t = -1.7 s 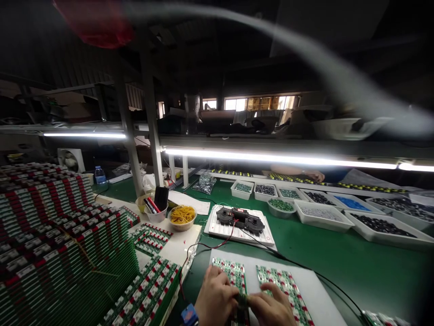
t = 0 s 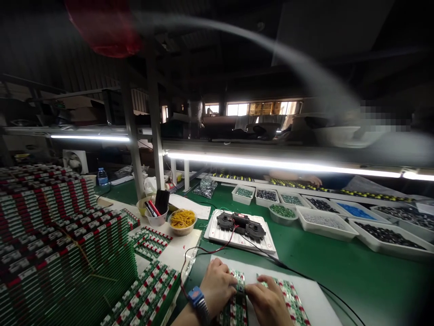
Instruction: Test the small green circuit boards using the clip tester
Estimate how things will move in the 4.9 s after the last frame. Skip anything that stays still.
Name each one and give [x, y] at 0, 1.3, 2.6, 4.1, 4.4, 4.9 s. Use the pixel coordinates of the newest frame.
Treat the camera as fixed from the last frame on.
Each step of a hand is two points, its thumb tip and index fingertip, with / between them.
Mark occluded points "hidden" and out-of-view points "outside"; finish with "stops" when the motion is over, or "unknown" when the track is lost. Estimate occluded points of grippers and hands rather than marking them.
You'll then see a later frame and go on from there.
small green wired test clip: [240, 288] [240, 280] [239, 272] [229, 271] stops
left hand: [235, 289]/[238, 286] [234, 282]/[239, 276] [236, 274]/[239, 269] [226, 272]/[228, 266] stops
right hand: [254, 290]/[245, 291] [252, 284]/[244, 284] [252, 275]/[245, 278] [242, 271]/[233, 274] stops

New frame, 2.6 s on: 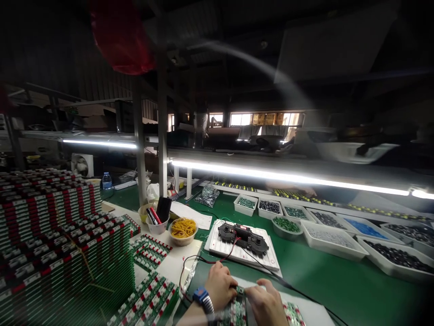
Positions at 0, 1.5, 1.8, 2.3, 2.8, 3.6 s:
small green wired test clip: [240, 291] [229, 288] [228, 289] [229, 289] [229, 295] [229, 297]
left hand: [237, 293]/[240, 287] [226, 290]/[229, 283] [226, 291]/[228, 283] [225, 289]/[229, 283] [225, 300]/[229, 291] [224, 301]/[228, 293]
right hand: [254, 295]/[246, 298] [243, 290]/[234, 292] [242, 291]/[235, 294] [243, 290]/[235, 292] [244, 300]/[236, 304] [244, 302]/[234, 302]

